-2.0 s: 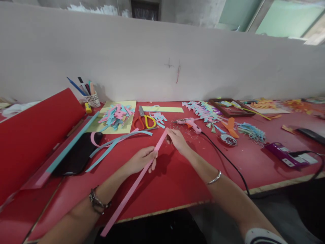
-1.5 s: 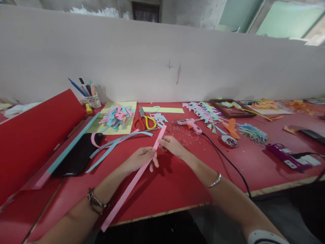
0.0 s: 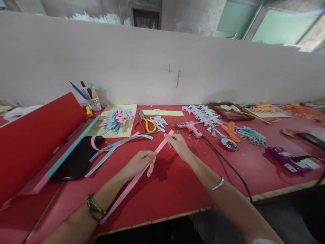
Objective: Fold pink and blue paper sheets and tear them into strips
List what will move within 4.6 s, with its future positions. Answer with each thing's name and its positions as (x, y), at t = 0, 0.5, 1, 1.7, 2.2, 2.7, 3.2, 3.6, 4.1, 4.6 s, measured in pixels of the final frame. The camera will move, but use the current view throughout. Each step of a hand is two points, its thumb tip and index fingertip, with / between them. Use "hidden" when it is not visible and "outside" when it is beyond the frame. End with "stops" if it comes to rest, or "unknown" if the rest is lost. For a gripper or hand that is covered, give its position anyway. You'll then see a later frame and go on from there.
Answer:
folded pink paper strip: (146, 167) (147, 165) (146, 166) (154, 153) (166, 139) (173, 133) (168, 128) (174, 130) (176, 168) (175, 170)
left hand: (159, 152)/(154, 163) (158, 151)/(154, 162) (158, 153)/(153, 163) (157, 151)/(155, 161) (155, 152)/(153, 161) (157, 150)/(157, 162) (150, 145)/(152, 155) (155, 150)/(158, 152) (160, 167)/(161, 163) (154, 177)/(154, 181)
right hand: (163, 133)/(169, 147) (151, 145)/(159, 157) (170, 127)/(173, 142) (154, 143)/(161, 154) (164, 133)/(168, 145) (159, 140)/(165, 150) (170, 130)/(172, 126) (164, 145)/(162, 139) (165, 172)/(168, 176) (163, 178)/(163, 179)

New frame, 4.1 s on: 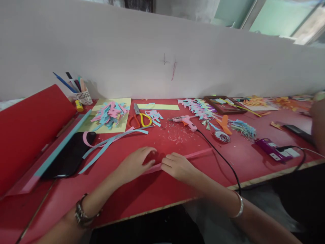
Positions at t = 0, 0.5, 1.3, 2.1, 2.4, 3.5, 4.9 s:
left hand: (155, 161)/(157, 157) (149, 171)/(150, 175) (146, 170)/(141, 175) (144, 170)/(138, 176) (140, 171)/(135, 178) (154, 191)/(155, 173) (161, 188)/(159, 168)
right hand: (161, 166)/(163, 169) (159, 171)/(159, 172) (156, 167)/(160, 168) (155, 167)/(161, 168) (155, 167)/(161, 168) (162, 165)/(167, 166) (203, 152)/(204, 155)

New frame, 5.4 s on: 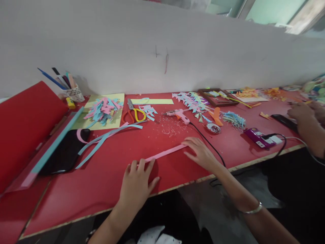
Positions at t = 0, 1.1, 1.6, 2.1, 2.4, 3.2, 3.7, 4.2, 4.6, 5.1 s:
folded pink paper strip: (165, 153) (135, 157) (137, 156) (129, 169) (138, 163) (123, 161) (136, 157) (155, 143) (142, 157) (140, 157)
left hand: (153, 174)/(152, 159) (133, 155)/(132, 160) (91, 163)/(92, 169) (140, 160)/(141, 164) (144, 159)/(137, 174) (127, 159)/(120, 172) (129, 155)/(128, 161) (91, 148)/(93, 153) (139, 154)/(129, 166) (134, 157)/(129, 165)
right hand: (187, 149)/(182, 144) (155, 153)/(159, 158) (170, 145)/(176, 150) (152, 158)/(153, 163) (152, 157)/(152, 160) (175, 137)/(174, 141) (144, 153)/(149, 157) (166, 142)/(167, 148) (150, 152)/(151, 157) (159, 150)/(160, 154)

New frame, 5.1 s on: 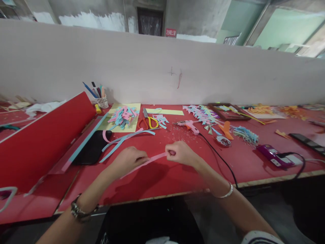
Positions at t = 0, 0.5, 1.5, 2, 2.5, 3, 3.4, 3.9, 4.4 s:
folded pink paper strip: (153, 159) (152, 158) (150, 155) (156, 157) (156, 157) (154, 155) (155, 154) (150, 140) (164, 159)
left hand: (148, 158)/(142, 165) (143, 158)/(139, 164) (138, 153)/(136, 159) (129, 148)/(132, 148) (153, 159)/(145, 166) (141, 157)/(135, 165) (150, 155)/(143, 163) (128, 135)/(123, 142) (148, 129)/(143, 137)
right hand: (170, 155)/(171, 158) (166, 151)/(163, 148) (167, 150)/(168, 156) (167, 153)/(167, 158) (156, 158)/(158, 161) (183, 151)/(185, 154) (159, 154)/(160, 155) (170, 146)/(173, 152) (150, 143)/(152, 149)

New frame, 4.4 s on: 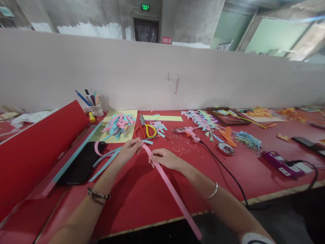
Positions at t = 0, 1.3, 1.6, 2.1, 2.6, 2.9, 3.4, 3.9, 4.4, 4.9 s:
folded pink paper strip: (164, 175) (153, 159) (153, 158) (167, 141) (151, 163) (149, 168) (151, 160) (150, 161) (150, 159) (147, 159)
left hand: (145, 140)/(139, 149) (157, 157)/(156, 154) (157, 155)/(155, 159) (157, 157)/(157, 164) (157, 155)/(161, 163) (158, 158)/(159, 169) (157, 154)/(157, 162) (153, 153)/(154, 163) (152, 159)/(152, 163) (150, 156)/(148, 164)
right hand: (147, 156)/(149, 163) (156, 147)/(158, 150) (152, 151)/(156, 154) (172, 134)/(175, 139) (157, 149)/(158, 152) (171, 135)/(173, 141) (155, 150)/(156, 153) (159, 153)/(159, 156) (159, 155)/(160, 159) (163, 155)/(163, 157)

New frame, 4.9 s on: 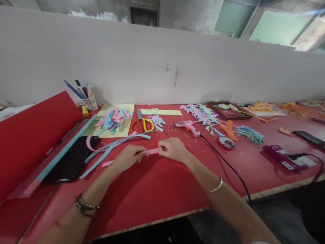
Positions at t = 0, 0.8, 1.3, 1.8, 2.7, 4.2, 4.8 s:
folded pink paper strip: (144, 154) (134, 153) (127, 155) (138, 146) (133, 142) (153, 179) (154, 177)
left hand: (147, 152)/(145, 159) (145, 153)/(146, 157) (145, 152)/(144, 157) (130, 144)/(130, 148) (136, 136)/(144, 139) (150, 142)/(147, 148) (151, 144)/(150, 146)
right hand: (162, 150)/(162, 153) (149, 151)/(152, 155) (151, 153)/(155, 157) (163, 143)/(168, 147) (148, 153)/(152, 159) (147, 150)/(152, 149) (146, 152)/(151, 151)

